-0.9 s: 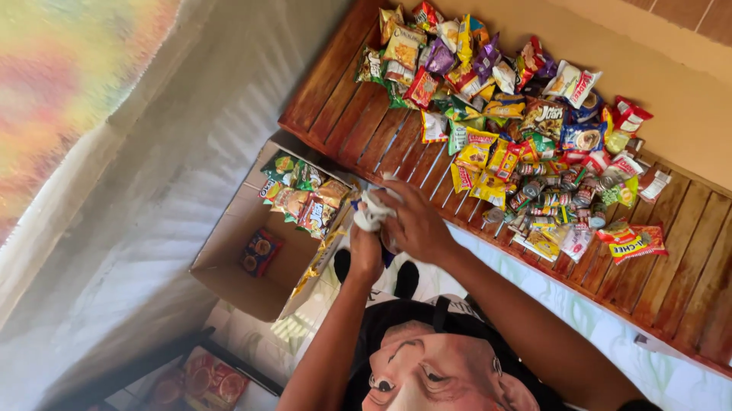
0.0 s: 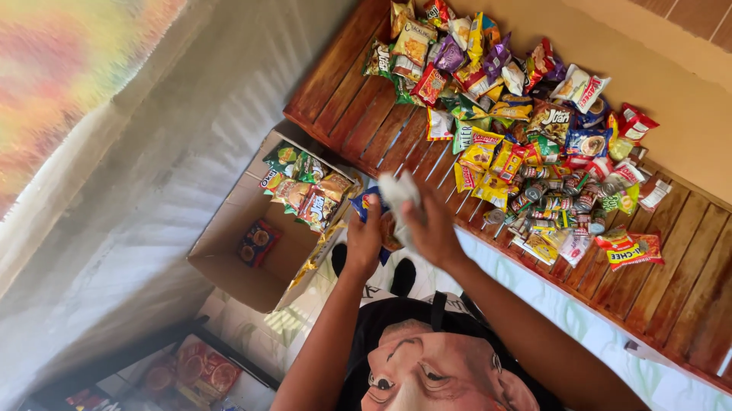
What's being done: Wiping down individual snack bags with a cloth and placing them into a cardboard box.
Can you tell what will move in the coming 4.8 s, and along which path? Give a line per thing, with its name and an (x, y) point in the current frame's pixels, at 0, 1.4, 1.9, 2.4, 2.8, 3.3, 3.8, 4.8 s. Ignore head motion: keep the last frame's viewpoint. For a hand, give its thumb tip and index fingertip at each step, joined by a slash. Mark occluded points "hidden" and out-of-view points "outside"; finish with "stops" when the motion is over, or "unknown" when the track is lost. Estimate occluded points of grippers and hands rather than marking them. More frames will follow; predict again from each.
blue noodle packet: (375, 217) (387, 233) (370, 198) (376, 226) (362, 221) (381, 250) (379, 263) (358, 212)
white cloth: (400, 200) (394, 179) (383, 232) (384, 195) (377, 216) (360, 214) (367, 232) (409, 204)
left hand: (372, 198)/(388, 202) (393, 241)/(392, 226) (352, 194)/(384, 194) (369, 199)/(374, 196) (334, 198)/(359, 197) (359, 207)/(380, 206) (342, 210)/(384, 205) (335, 201)/(350, 192)
right hand: (403, 206)/(409, 181) (395, 203)/(401, 186) (407, 251)/(384, 222) (387, 207)/(392, 183) (387, 228)/(394, 211) (375, 230)/(370, 196) (368, 230)/(359, 200) (411, 194)/(411, 181)

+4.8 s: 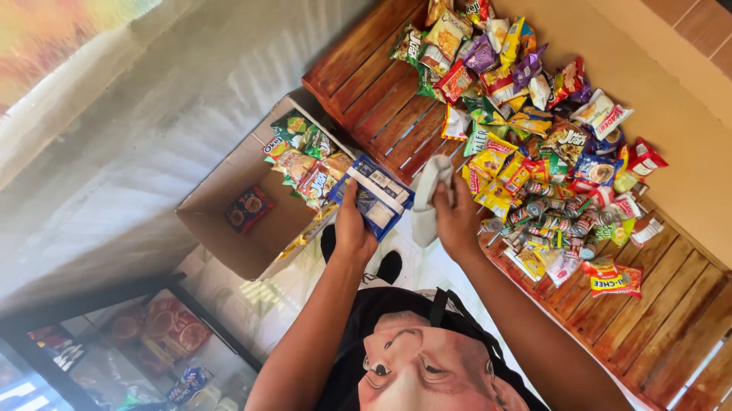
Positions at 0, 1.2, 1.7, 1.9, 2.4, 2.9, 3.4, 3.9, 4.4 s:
blue noodle packet: (373, 196) (374, 234) (389, 254) (394, 251) (382, 199) (398, 180) (407, 182) (414, 182) (407, 192)
white cloth: (430, 196) (382, 198) (373, 209) (403, 193) (413, 147) (419, 143) stops
left hand: (351, 181)/(368, 174) (351, 196)/(396, 193) (364, 211)/(404, 220) (402, 245)/(402, 238) (383, 193)/(380, 190) (392, 185)/(392, 176) (386, 193)/(384, 194) (385, 192)/(384, 195) (388, 195)/(397, 206)
right hand: (431, 187)/(433, 174) (377, 224)/(369, 194) (380, 218)/(374, 198) (402, 199)/(403, 192) (415, 157)/(418, 149) (410, 169)/(412, 172) (423, 168)/(424, 170) (430, 172)/(435, 177) (424, 178)/(426, 184)

